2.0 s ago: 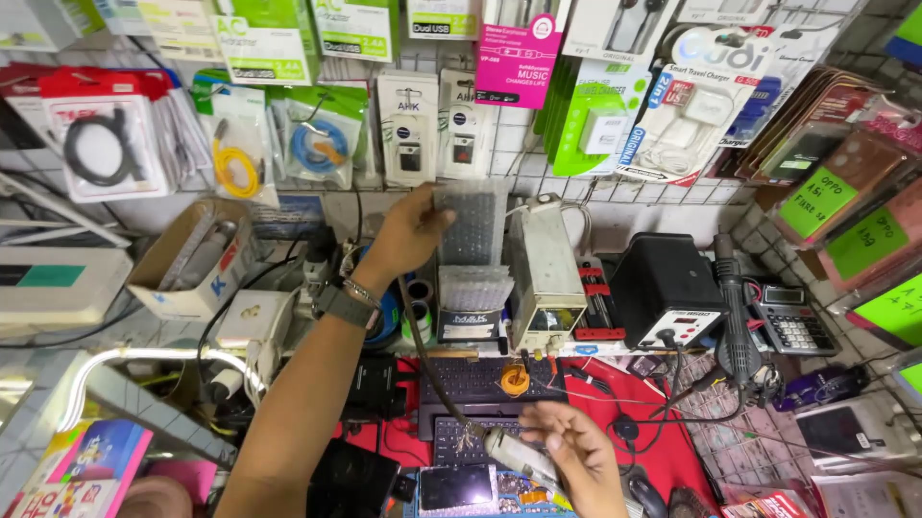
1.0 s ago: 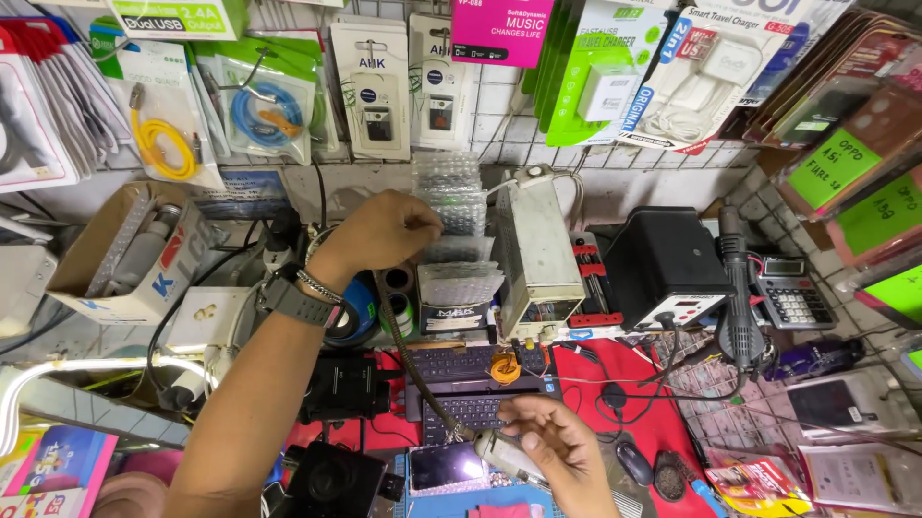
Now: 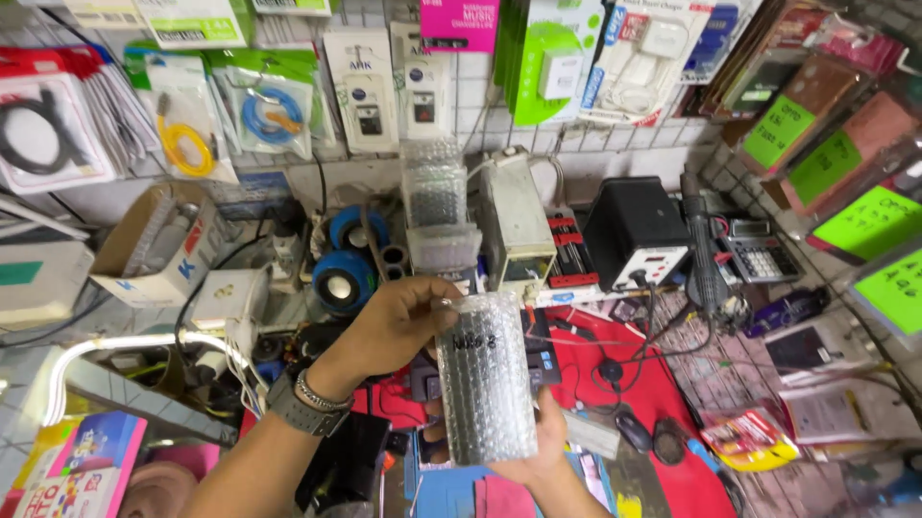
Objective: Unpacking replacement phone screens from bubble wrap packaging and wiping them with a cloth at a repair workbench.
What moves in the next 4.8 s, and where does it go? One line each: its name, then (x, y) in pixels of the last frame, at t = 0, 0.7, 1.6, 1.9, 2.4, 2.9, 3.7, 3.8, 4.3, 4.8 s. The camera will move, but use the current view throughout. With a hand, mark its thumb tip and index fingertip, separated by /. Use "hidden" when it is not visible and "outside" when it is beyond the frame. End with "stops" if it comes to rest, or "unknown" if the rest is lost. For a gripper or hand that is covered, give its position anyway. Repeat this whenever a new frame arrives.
bubble wrap sleeve marked Note 8: (486, 378) (472, 383) (495, 406) (505, 409) (497, 434) (497, 433) (489, 413) stops
phone screen with silver back and blue sticker: hidden (472, 383) (441, 349) (443, 350) (439, 365) (435, 364) (458, 370) stops
left hand: (455, 312)/(460, 314) (434, 356)/(439, 371) (390, 284)/(392, 300) (390, 286)/(391, 301) (402, 287)/(400, 306) (398, 285)/(390, 313) (431, 313)/(427, 334) (430, 314)/(426, 335) (410, 325)/(439, 309) (405, 320)/(438, 313)
right hand: (547, 391)/(453, 385) (481, 431)/(515, 359) (476, 457)/(538, 379) (485, 455)/(542, 384) (472, 465)/(523, 420) (474, 465)/(522, 417) (453, 446)/(531, 371) (460, 435)/(518, 376) (471, 434)/(517, 382) (467, 441)/(511, 381)

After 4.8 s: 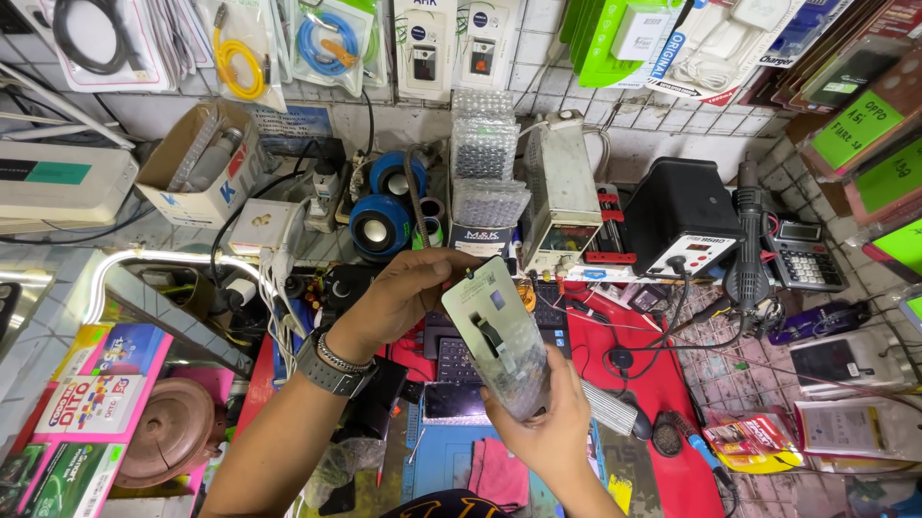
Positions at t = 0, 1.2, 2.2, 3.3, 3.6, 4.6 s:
bubble wrap sleeve marked Note 8: (516, 371) (536, 384) (535, 412) (527, 392) (516, 382) (489, 138)
phone screen with silver back and blue sticker: (494, 328) (495, 341) (518, 310) (528, 386) hidden hidden
left hand: (449, 266)/(481, 265) (449, 362)/(476, 296) (483, 289)/(481, 253) (502, 342)/(515, 333) (499, 337)/(497, 336) (473, 116)/(479, 94)
right hand: (488, 395)/(540, 344) (522, 414)/(575, 350) (574, 394)/(471, 383) (567, 395)/(482, 368) (553, 392)/(470, 368) (543, 348)/(526, 328)

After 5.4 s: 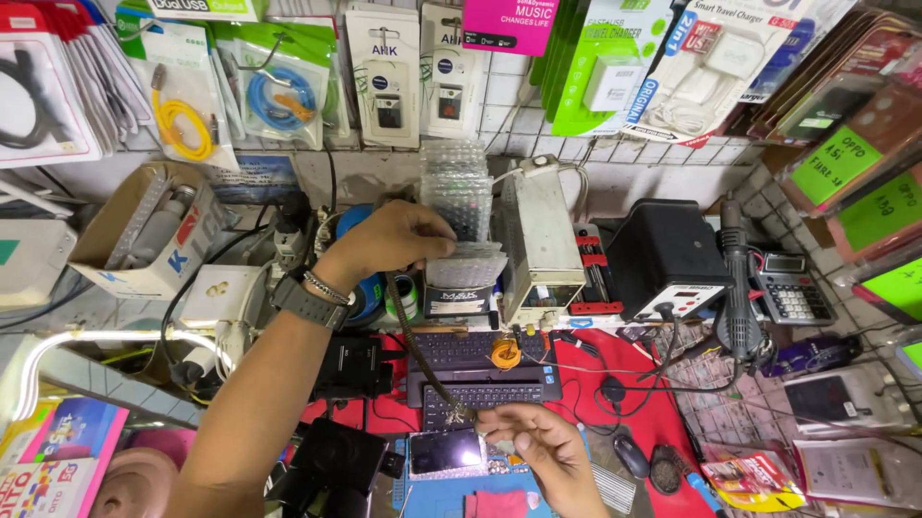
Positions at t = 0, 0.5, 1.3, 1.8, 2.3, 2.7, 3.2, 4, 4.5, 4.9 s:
bubble wrap sleeve marked A03s: (465, 262) (467, 248) (485, 304) (499, 446) (499, 461) (489, 444) (480, 433) (506, 446) stops
phone screen with silver back and QR code: hidden hidden hidden hidden hidden (489, 445) (473, 430) (433, 382) (434, 383) (443, 390)
left hand: (453, 245)/(455, 250) (453, 244)/(454, 242) (427, 196)/(435, 210) (456, 359)/(477, 359) (456, 374)/(474, 382) (443, 409)/(449, 417) (414, 383)/(406, 407) (369, 326)/(373, 340) (371, 328)/(375, 341) (377, 334)/(379, 351)
right hand: (517, 436)/(497, 412) (519, 442)/(498, 417) (530, 434)/(499, 405) (558, 449)/(454, 447) (541, 478)/(456, 463) (480, 498)/(539, 423) (479, 488)/(545, 418) (496, 493)/(557, 427) stops

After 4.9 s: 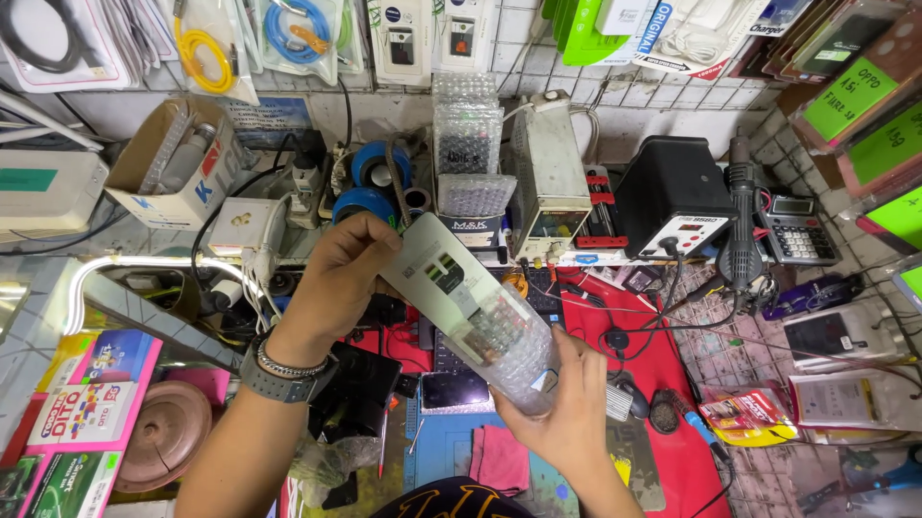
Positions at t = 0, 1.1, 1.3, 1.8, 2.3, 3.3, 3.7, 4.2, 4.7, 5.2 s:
bubble wrap sleeve marked A03s: (504, 348) (547, 367) (547, 367) (546, 365) (539, 360) (506, 353) (517, 392) (522, 396) (496, 337) (476, 79)
phone screen with silver back and QR code: (452, 291) (463, 277) (463, 277) (462, 282) (465, 284) (494, 332) (502, 322) (518, 384) hidden hidden
left hand: (392, 239)/(394, 253) (395, 218)/(398, 234) (396, 220)/(398, 233) (398, 227)/(399, 240) (401, 231)/(405, 244) (450, 292)/(461, 283) (466, 294)/(471, 290) (480, 318)/(496, 328) (470, 294)/(481, 283) (443, 37)/(458, 29)
right hand: (495, 393)/(557, 328) (524, 397)/(595, 344) (526, 394)/(594, 342) (525, 395)/(590, 341) (520, 397)/(589, 340) (510, 420)/(507, 344) (566, 406)/(469, 396) (575, 406)/(468, 399) (515, 386)/(532, 410) (535, 366)/(522, 348)

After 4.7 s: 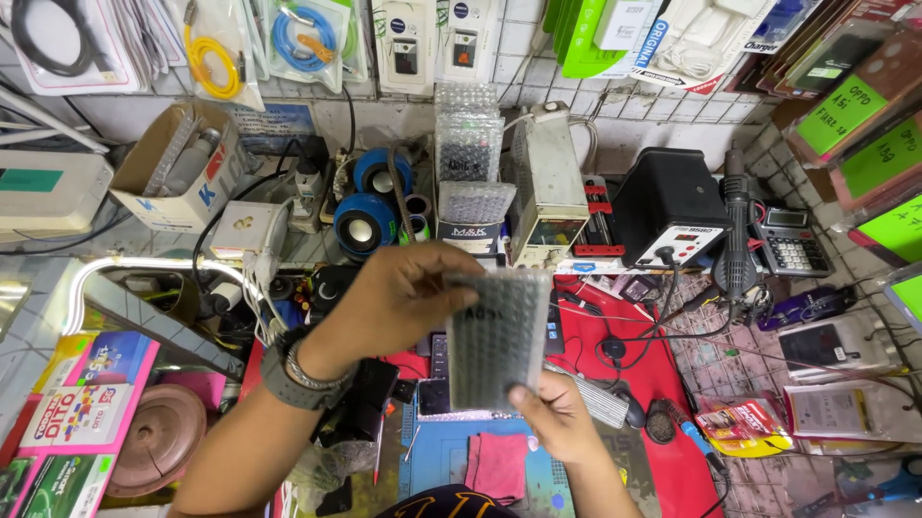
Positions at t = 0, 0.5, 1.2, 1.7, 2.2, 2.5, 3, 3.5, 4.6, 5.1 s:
bubble wrap sleeve marked A03s: (497, 341) (480, 89) (470, 152) stops
bubble wrap sleeve marked A73: hidden hidden hidden (484, 188) (476, 160) (455, 77) (508, 338) (497, 346) (497, 342) (502, 351)
phone screen with gold back: hidden hidden hidden hidden hidden hidden hidden hidden (474, 278) (458, 256)
left hand: (472, 298)/(484, 287) (449, 49)/(464, 41) (452, 147)/(454, 131) (467, 193)/(465, 200) (447, 134)/(454, 148) (376, 24)/(385, 17) (479, 260)/(484, 276) (455, 282)/(463, 291) (447, 224)/(432, 253) (431, 191)/(431, 215)
right hand: (515, 390)/(531, 415) (535, 371)/(522, 353) (531, 375)/(517, 354) (529, 385)/(511, 368) (534, 388)/(518, 368) (536, 381)/(522, 359) (559, 359)/(461, 357) (492, 416)/(506, 342) (487, 396)/(553, 325) (488, 404)/(554, 335)

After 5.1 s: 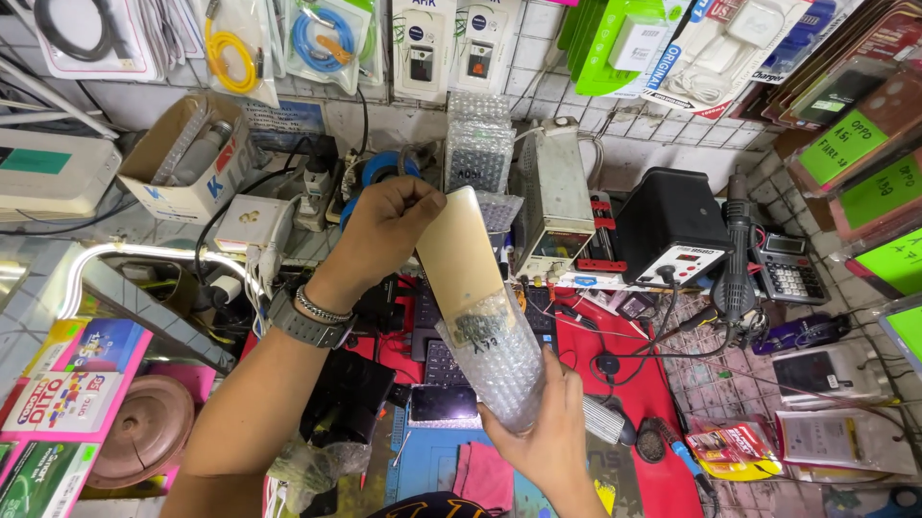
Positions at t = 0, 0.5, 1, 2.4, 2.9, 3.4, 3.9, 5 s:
bubble wrap sleeve marked A73: (497, 360) (503, 371) (504, 371) (516, 441) (504, 432) (519, 407) (524, 395) (526, 396)
phone screen with gold back: (461, 262) (463, 256) (464, 263) (506, 324) (492, 306) (515, 325) (523, 391) hidden
left hand: (438, 196)/(436, 220) (437, 192)/(436, 217) (438, 197)/(437, 219) (483, 296)/(495, 284) (462, 268)/(477, 245) (482, 288)/(497, 279) (496, 345)/(508, 328) (500, 354)/(510, 346)
right hand: (480, 412)/(550, 346) (488, 421)/(553, 364) (483, 421)/(551, 360) (548, 418)/(448, 411) (560, 438)/(452, 427) (579, 420)/(462, 404) (572, 403)/(468, 388) (553, 418)/(484, 371)

